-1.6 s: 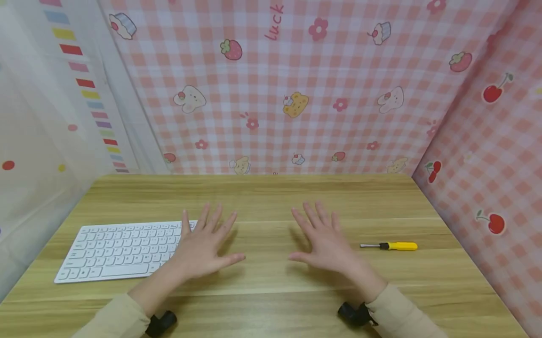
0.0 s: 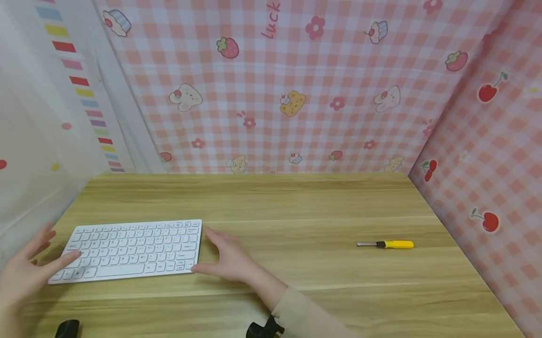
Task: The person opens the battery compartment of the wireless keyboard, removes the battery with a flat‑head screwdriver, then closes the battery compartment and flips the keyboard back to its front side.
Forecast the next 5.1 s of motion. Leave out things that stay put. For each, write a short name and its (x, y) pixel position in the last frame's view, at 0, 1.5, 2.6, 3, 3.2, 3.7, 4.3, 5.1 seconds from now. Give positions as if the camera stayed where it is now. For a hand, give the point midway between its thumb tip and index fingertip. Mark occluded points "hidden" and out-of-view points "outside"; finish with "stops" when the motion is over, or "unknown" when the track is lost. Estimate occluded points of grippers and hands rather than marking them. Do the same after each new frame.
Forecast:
white wireless keyboard: (130, 250) (145, 243) (222, 228) (248, 229) (255, 231) (262, 235) stops
left hand: (72, 233) (98, 242) (173, 231) (197, 231) (203, 234) (209, 238) stops
right hand: (200, 242) (210, 235) (278, 225) (302, 228) (307, 229) (312, 232) stops

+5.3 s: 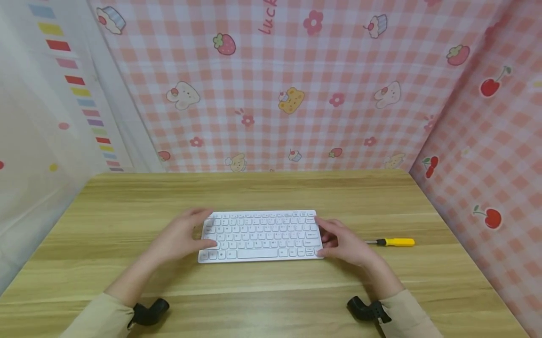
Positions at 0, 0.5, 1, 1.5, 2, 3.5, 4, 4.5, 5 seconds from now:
white wireless keyboard: (261, 236) (261, 236) (261, 236) (261, 236) (262, 236) (276, 202) (284, 195) (289, 189) (286, 189)
left hand: (218, 224) (264, 225) (300, 230) (313, 235) (315, 235) (305, 170) (291, 156) (283, 148) (261, 153)
right hand: (313, 232) (313, 232) (314, 231) (323, 222) (331, 215) (310, 212) (304, 212) (303, 213) (313, 211)

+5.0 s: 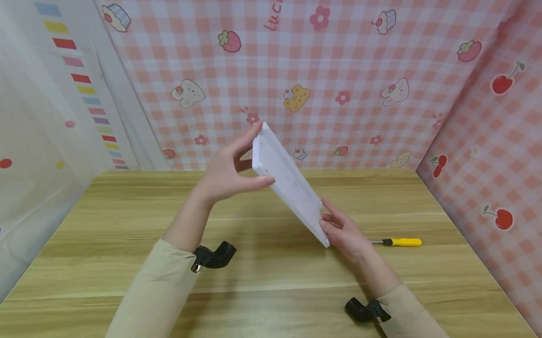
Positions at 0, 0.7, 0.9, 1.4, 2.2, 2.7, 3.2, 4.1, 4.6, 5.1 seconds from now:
white wireless keyboard: (291, 188) (285, 193) (283, 196) (276, 213) (270, 230) (270, 233) (269, 234) (270, 237) stops
small white battery cover: hidden (327, 187) (327, 187) (317, 196) (308, 207) (307, 210) (306, 211) (307, 214) stops
left hand: (266, 152) (241, 175) (237, 180) (228, 204) (220, 225) (220, 229) (219, 231) (221, 234) (222, 229) (248, 214)
right hand: (318, 210) (333, 201) (333, 200) (325, 208) (319, 218) (318, 220) (317, 222) (319, 224) (319, 223) (310, 215)

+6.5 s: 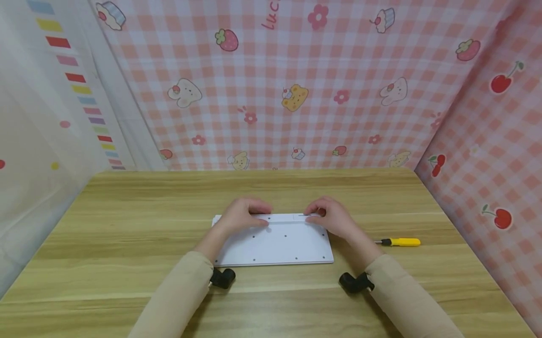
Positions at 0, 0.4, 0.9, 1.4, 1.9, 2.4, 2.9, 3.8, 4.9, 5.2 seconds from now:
small white battery cover: (306, 216) (306, 216) (305, 216) (306, 216) (332, 205) (343, 210) (353, 210) stops
right hand: (303, 214) (303, 214) (303, 213) (304, 213) (327, 203) (338, 207) (346, 206) (355, 203) (387, 235) (388, 236)

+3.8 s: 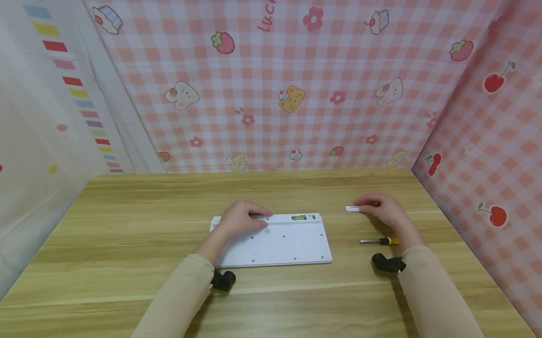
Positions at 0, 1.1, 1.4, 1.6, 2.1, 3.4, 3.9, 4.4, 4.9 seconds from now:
yellow-handled screwdriver: (391, 241) (391, 241) (389, 240) (389, 240) (387, 234) (345, 202) (339, 201) (332, 201) (326, 201)
right hand: (353, 203) (385, 234) (386, 235) (387, 237) (387, 231) (349, 200) (346, 195) (339, 190) (331, 189)

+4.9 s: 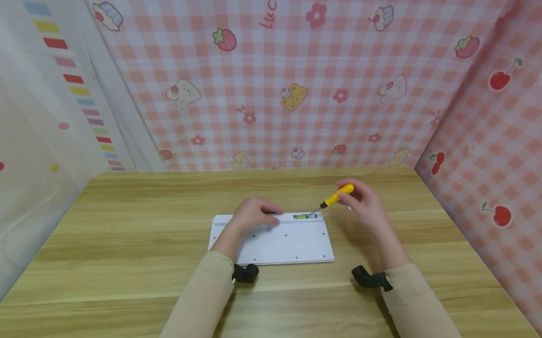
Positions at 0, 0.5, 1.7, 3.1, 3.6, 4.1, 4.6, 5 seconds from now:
yellow-handled screwdriver: (330, 201) (321, 199) (325, 200) (335, 200) (330, 197) (342, 195) (369, 204) (390, 216)
right hand: (333, 188) (320, 185) (326, 188) (343, 189) (339, 186) (351, 189) (376, 197) (395, 209)

